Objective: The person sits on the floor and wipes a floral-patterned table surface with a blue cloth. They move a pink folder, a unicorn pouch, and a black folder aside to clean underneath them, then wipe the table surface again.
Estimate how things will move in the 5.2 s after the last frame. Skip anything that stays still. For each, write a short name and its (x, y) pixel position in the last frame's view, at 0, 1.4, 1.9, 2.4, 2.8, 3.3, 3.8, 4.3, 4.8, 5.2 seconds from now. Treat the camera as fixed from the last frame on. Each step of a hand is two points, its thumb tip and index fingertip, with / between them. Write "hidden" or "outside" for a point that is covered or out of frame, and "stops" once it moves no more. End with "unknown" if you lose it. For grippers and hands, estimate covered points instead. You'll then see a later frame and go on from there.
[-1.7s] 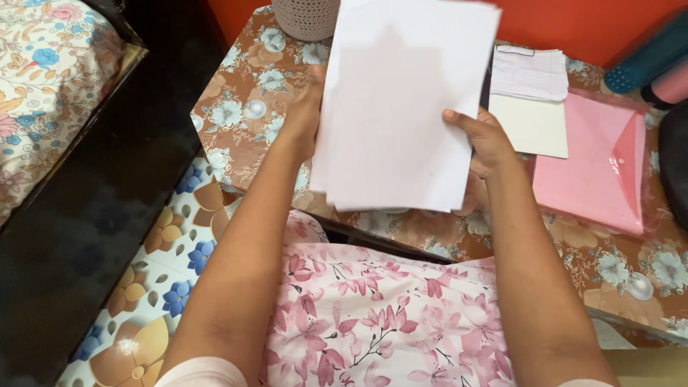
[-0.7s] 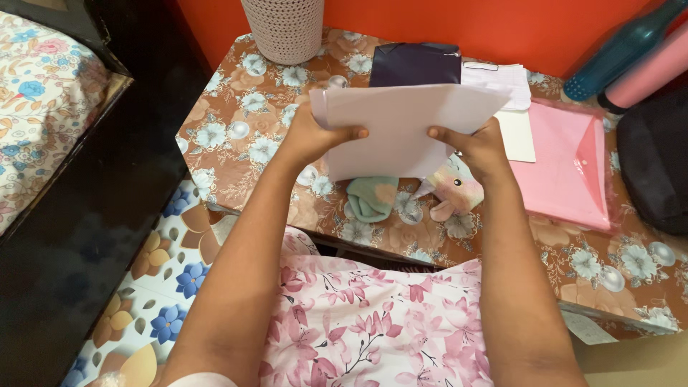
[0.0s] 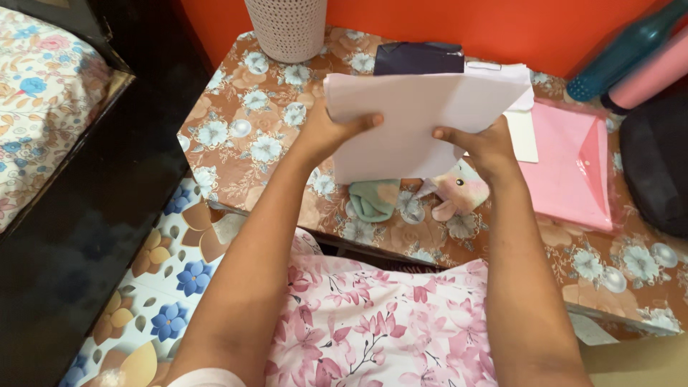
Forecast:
stack of white papers: (409, 124) (425, 98) (415, 102) stops
plush unicorn pouch: (458, 188) (458, 188) (455, 183) (502, 130) stops
light blue cloth: (373, 199) (373, 199) (400, 181) (429, 175) (438, 165) (410, 198) (172, 155) (225, 89) (206, 168) (366, 189)
left hand: (379, 131)/(373, 115) (384, 138)/(380, 118) (393, 189)/(374, 160) (410, 174)/(408, 154) (422, 142)/(413, 128) (260, 202)/(228, 155) (261, 203)/(221, 152) (263, 201)/(218, 151) (264, 202)/(217, 148) (259, 213)/(221, 151)
right hand: (435, 138)/(446, 114) (464, 145)/(464, 133) (450, 188)/(465, 179) (538, 137)/(550, 143) (434, 155)/(435, 142) (412, 208)/(437, 179) (263, 184)/(270, 158) (275, 127)/(285, 106) (303, 199)/(302, 173) (407, 204)/(427, 180)

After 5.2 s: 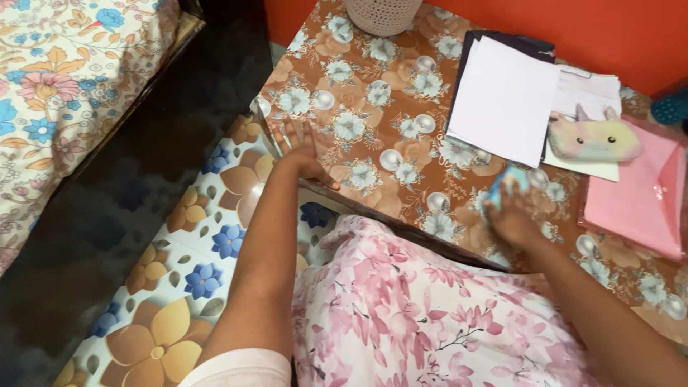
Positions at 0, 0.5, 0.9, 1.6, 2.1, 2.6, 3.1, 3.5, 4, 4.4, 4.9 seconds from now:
light blue cloth: (507, 185) (414, 171) (361, 92) (320, 96) (486, 160) (318, 106) (410, 69) (483, 158) (406, 188) (476, 173) (538, 178)
left hand: (336, 190)/(302, 122) (340, 157)/(302, 118) (320, 134)/(303, 119) (324, 136)/(291, 113) (327, 134)/(294, 110) (311, 134)/(294, 112) (310, 134)/(295, 111) (315, 131)/(300, 114) (327, 132)/(297, 111) (336, 133)/(302, 112) (353, 161)/(326, 135)
right hand: (483, 201)/(503, 180) (387, 191)/(407, 165) (348, 121)/(357, 101) (319, 120)/(313, 97) (462, 178)/(475, 156) (321, 133)/(314, 114) (404, 73)/(406, 63) (465, 177)/(482, 153) (407, 224)/(409, 188) (456, 192)/(473, 169) (538, 198)/(541, 170)

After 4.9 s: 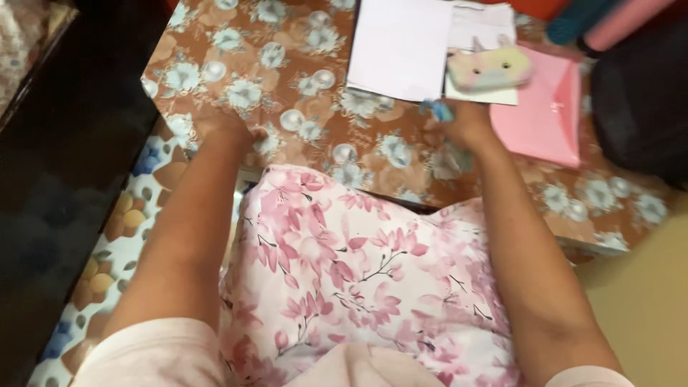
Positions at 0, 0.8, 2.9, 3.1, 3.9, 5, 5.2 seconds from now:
light blue cloth: (441, 114) (640, 76) (610, 53) (609, 80) (609, 146) (618, 147) outside
left hand: (264, 129)/(234, 107) (534, 75)/(559, 30) unknown
right hand: (439, 133)/(440, 105) (625, 88)/(656, 58) (595, 72)/(596, 44) (590, 105)/(601, 78) (597, 173)/(604, 147) (620, 176)/(628, 149) outside

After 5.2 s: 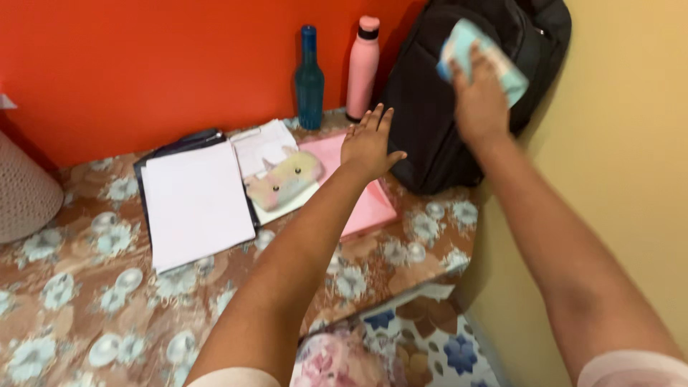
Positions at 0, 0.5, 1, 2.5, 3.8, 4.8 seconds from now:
light blue cloth: (478, 59) (419, 163) (406, 238) (97, 216) (49, 363) (99, 221)
left hand: (402, 159)/(389, 110) (403, 175)/(400, 137) (260, 288)/(252, 252) (41, 368)/outside outside outside
right hand: (465, 94)/(451, 67) (409, 177)/(406, 171) (411, 267)/(402, 246) (114, 229)/(97, 215) (93, 373)/(57, 362) (117, 239)/(104, 219)

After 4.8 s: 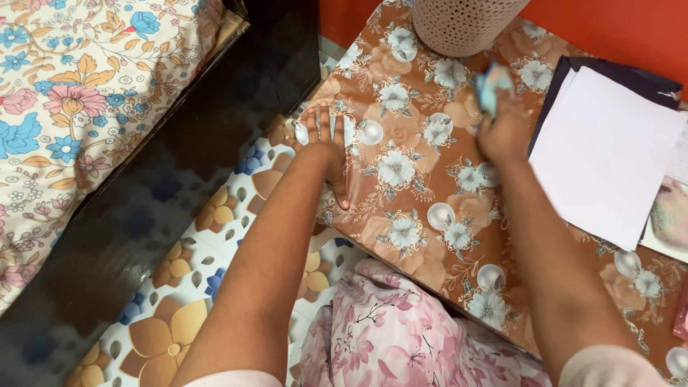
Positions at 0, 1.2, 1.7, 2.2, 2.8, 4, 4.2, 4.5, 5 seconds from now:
light blue cloth: (493, 88) (372, 158) (370, 157) (371, 207) (464, 281) outside outside (658, 342) outside
left hand: (345, 207)/(338, 113) (349, 145)/(327, 114) (332, 169)/(308, 147) (335, 160)/(310, 142) (338, 162)/(318, 143) (615, 363)/(627, 274) (609, 359)/(621, 271) (607, 363)/(619, 274) (602, 361)/(612, 266)
right hand: (487, 119)/(498, 90) (373, 200)/(374, 166) (370, 197)/(371, 165) (381, 231)/(381, 217) (458, 299)/(459, 282) outside outside (655, 372)/(663, 341) outside

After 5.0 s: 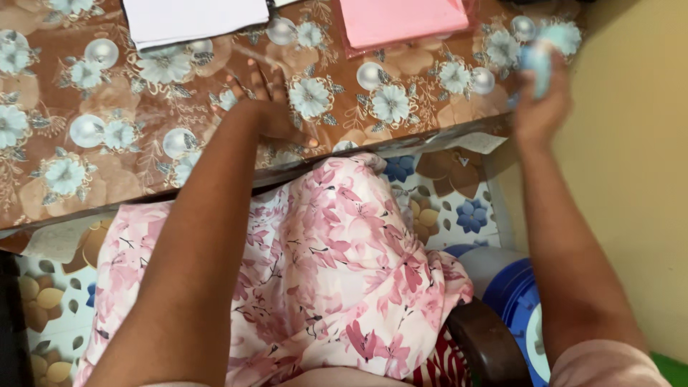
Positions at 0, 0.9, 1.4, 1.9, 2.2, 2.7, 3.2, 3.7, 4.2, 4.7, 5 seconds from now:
light blue cloth: (541, 65) (402, 55) (463, 67) (323, 80) (344, 96) (519, 68) (330, 93) (408, 88) (333, 99) stops
right hand: (523, 75)/(545, 53) (413, 78)/(404, 62) (445, 78)/(447, 57) (350, 104)/(342, 84) (351, 113)/(342, 96) (519, 76)/(564, 46) (352, 114)/(348, 90) (388, 112)/(413, 79) (278, 78)/(284, 67) (280, 66)/(278, 38) (279, 48)/(276, 22)

